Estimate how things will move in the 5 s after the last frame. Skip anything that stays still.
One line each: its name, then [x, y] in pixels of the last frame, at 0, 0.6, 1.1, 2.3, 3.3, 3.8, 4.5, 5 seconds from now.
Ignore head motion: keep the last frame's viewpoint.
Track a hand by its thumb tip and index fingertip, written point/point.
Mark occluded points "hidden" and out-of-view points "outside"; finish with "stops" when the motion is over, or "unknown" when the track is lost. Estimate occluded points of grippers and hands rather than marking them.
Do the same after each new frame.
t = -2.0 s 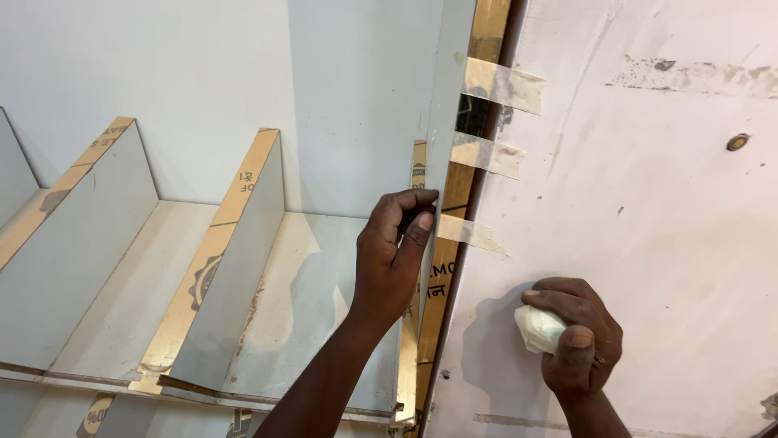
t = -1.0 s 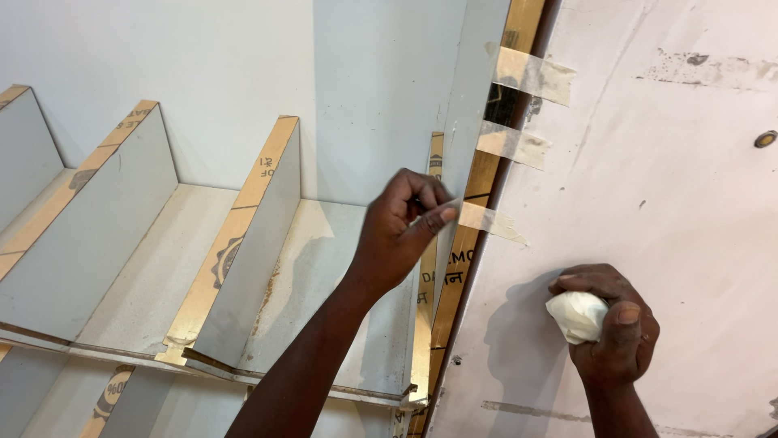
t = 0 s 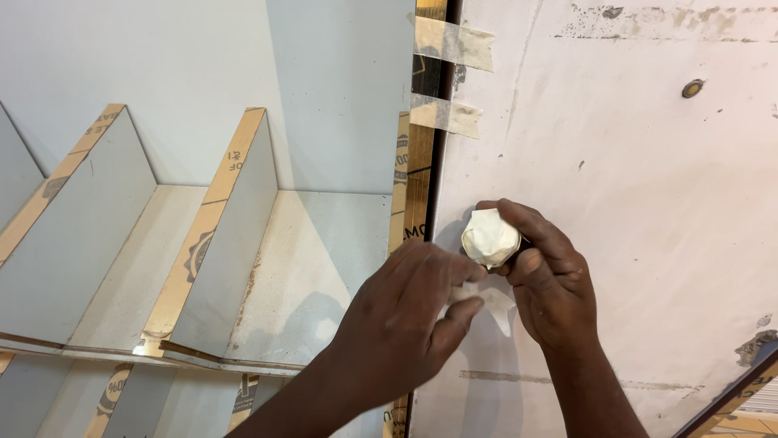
crumpled ball of masking tape: [490, 237] [501, 238] [498, 249] [484, 277] [492, 212] [491, 206] [481, 196] [567, 50]
strip of masking tape: [486, 301] [502, 275] [492, 247] hidden hidden hidden hidden hidden
strip of masking tape: [445, 116] [445, 116] [445, 116] [445, 116] [445, 116] [445, 116] [433, 116] [429, 113]
left hand: [480, 304]/[471, 273] [495, 269]/[485, 238] [478, 213]/[474, 200] [478, 240]/[505, 230] [388, 98]/[390, 61] [392, 108]/[395, 95] [379, 111]/[376, 112] [394, 99]/[386, 95]
right hand: [534, 256]/[507, 209] [533, 305]/[509, 206] [502, 277]/[503, 218] [497, 294]/[496, 254] [522, 175]/[511, 182] [515, 171]/[508, 182] [477, 222]/[508, 164] [540, 99]/[610, 37]

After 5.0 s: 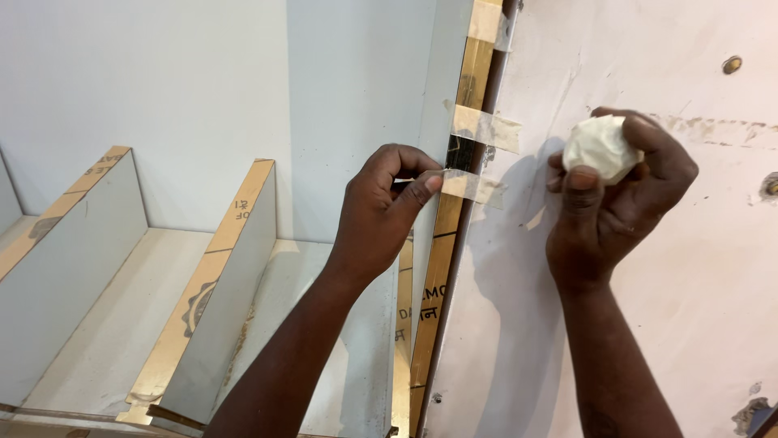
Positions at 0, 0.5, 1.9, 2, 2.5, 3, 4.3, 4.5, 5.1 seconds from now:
crumpled ball of masking tape: [601, 150] [576, 157] [573, 157] [585, 157] [594, 158] [631, 181] [600, 169] [614, 155] [604, 150]
strip of masking tape: [469, 186] [470, 195] [541, 129] [558, 132] hidden hidden hidden hidden hidden
strip of masking tape: [486, 128] [486, 128] [486, 128] [486, 128] [486, 128] [486, 128] [477, 146] [483, 208] [600, 194]
left hand: [444, 174]/[432, 168] [434, 195]/[431, 201] [559, 123]/[539, 105] [564, 123]/[554, 97] [620, 173]/[597, 110] [646, 226]/[632, 104] [459, 152]/[439, 152] [479, 197]/[469, 196] [586, 173]/[567, 159]
right hand: [583, 188]/[631, 141] [581, 183]/[598, 134] [579, 192]/[598, 132] [591, 190]/[619, 122] [591, 181]/[617, 132] [599, 192]/[630, 162] [601, 187]/[624, 138] [634, 179]/[636, 132] [644, 214]/[625, 116]

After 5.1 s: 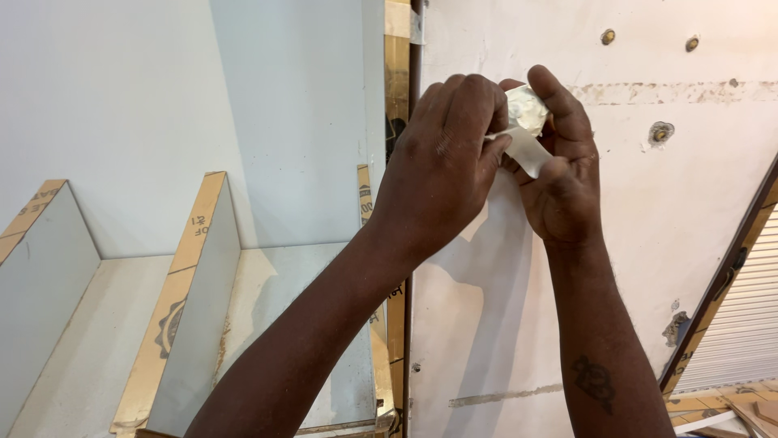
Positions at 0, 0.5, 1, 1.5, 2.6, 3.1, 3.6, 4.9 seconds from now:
crumpled ball of masking tape: [524, 111] [528, 126] [525, 139] [500, 170] [483, 184] [478, 183] [492, 74] outside
strip of masking tape: [524, 150] [522, 126] hidden hidden hidden hidden hidden hidden
strip of masking tape: [401, 21] [401, 21] [401, 21] [401, 21] [401, 21] [395, 30] [379, 30] [511, 36]
left hand: [511, 133]/[491, 121] [507, 84]/[498, 87] [554, 123]/[532, 75] [476, 140]/[472, 91] [368, 37]/[368, 21] [364, 19]/[368, 27] [349, 27]/[355, 46] [499, 11]/outside
right hand: [562, 161]/[538, 79] [546, 155]/[534, 99] [511, 153]/[521, 114] [516, 153]/[499, 141] [500, 151]/[480, 164] [493, 150]/[474, 164] [494, 90]/[512, 43] [590, 31]/outside

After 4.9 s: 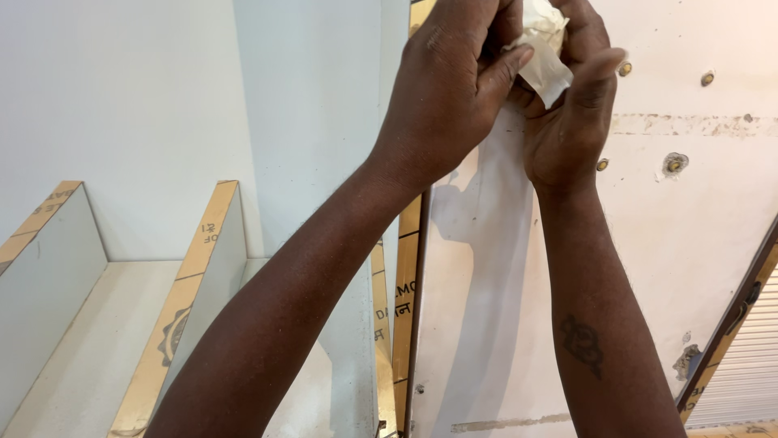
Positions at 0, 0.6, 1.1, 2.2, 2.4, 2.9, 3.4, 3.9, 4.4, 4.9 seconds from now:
crumpled ball of masking tape: [542, 24] [535, 38] [578, 44] [523, 95] [525, 94] [520, 104] [515, 103] [525, 91] [548, 81] [560, 60]
strip of masking tape: [543, 69] [524, 39] hidden hidden hidden hidden hidden hidden hidden hidden
strip of masking tape: [453, 5] [453, 5] [453, 5] [453, 5] outside outside outside outside outside [486, 90]
left hand: [530, 45]/[510, 28] outside/[495, 9] [582, 31]/outside [407, 5]/outside [409, 6]/outside [411, 9]/outside outside outside [419, 12]/[401, 1] [454, 74]/[423, 56]
right hand: [618, 68]/[551, 8] [548, 55]/[556, 4] [623, 39]/[566, 14] [550, 55]/[511, 87] [553, 51]/[516, 76] [531, 69]/[521, 48] [532, 65]/[519, 48] [562, 40]/[536, 42] [620, 52]/[552, 56] [617, 66]/[574, 28]

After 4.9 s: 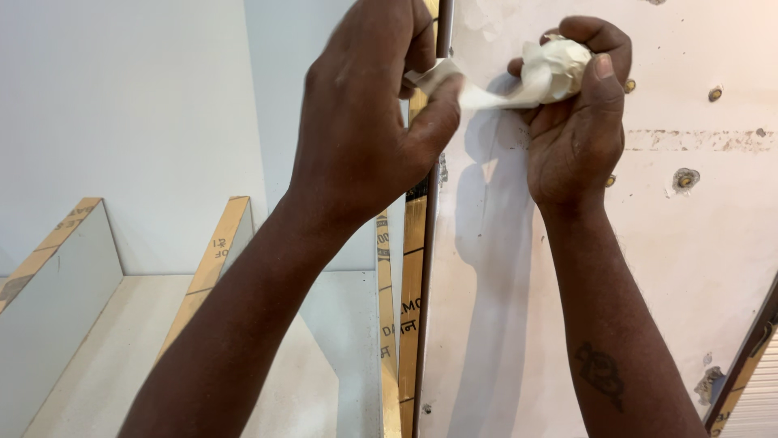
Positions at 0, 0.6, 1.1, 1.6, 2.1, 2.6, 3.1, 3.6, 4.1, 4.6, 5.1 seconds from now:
crumpled ball of masking tape: [558, 68] [552, 75] [548, 77] [569, 72] [551, 57] [567, 120] [587, 41] outside outside outside outside
strip of masking tape: [480, 94] [535, 89] [535, 54] hidden hidden hidden hidden hidden hidden hidden hidden
left hand: [451, 82]/[419, 64] [533, 59]/[522, 16] [508, 5]/[488, 20] [535, 34]/[525, 12] [586, 69]/[542, 22] [570, 80]/[571, 82] [562, 26]/[570, 59] outside outside outside outside
right hand: [615, 72]/[572, 38] [573, 94]/[559, 38] [567, 97]/[555, 32] [599, 81]/[570, 32] [587, 69]/[592, 19] [638, 84]/[586, 39] [598, 117]/[558, 90] outside outside outside outside

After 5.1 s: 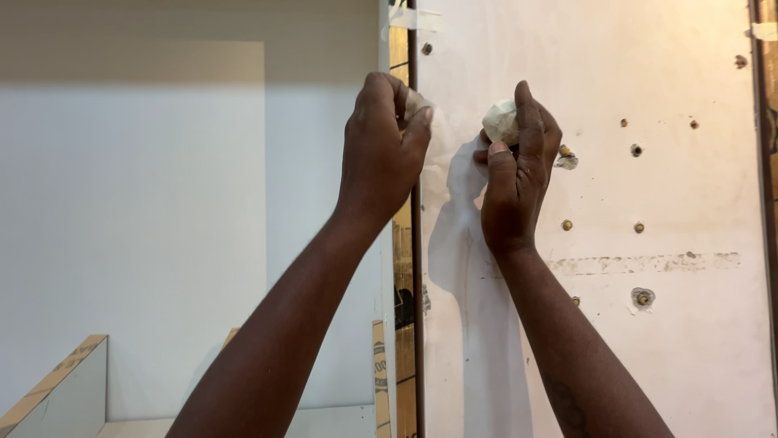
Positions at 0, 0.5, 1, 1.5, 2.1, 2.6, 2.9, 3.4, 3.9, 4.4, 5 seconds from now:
crumpled ball of masking tape: [503, 123] [504, 128] [492, 127] [502, 131] [479, 51] [480, 45] [496, 38] [508, 28] [516, 25] [510, 33] [498, 41]
strip of masking tape: [422, 109] [497, 118] [489, 117] hidden hidden hidden hidden hidden hidden hidden hidden
strip of masking tape: [415, 19] [415, 19] [415, 19] [415, 19] [415, 19] [415, 19] [415, 19] outside [451, 2] [481, 47] [479, 46]
left hand: [428, 107]/[404, 105] [483, 122]/[462, 94] [471, 91]/[458, 97] [494, 95]/[483, 125] [406, 61]/[402, 65] outside outside outside outside [465, 22]/outside [452, 5]/[435, 3]
right hand: [500, 154]/[521, 89] [529, 135]/[515, 93] [510, 132]/[500, 100] [511, 147]/[522, 85] [456, 55]/[493, 8] [483, 33]/[486, 4] [487, 31]/outside [483, 40]/outside [496, 51]/outside [573, 35]/outside [520, 49]/[513, 3]

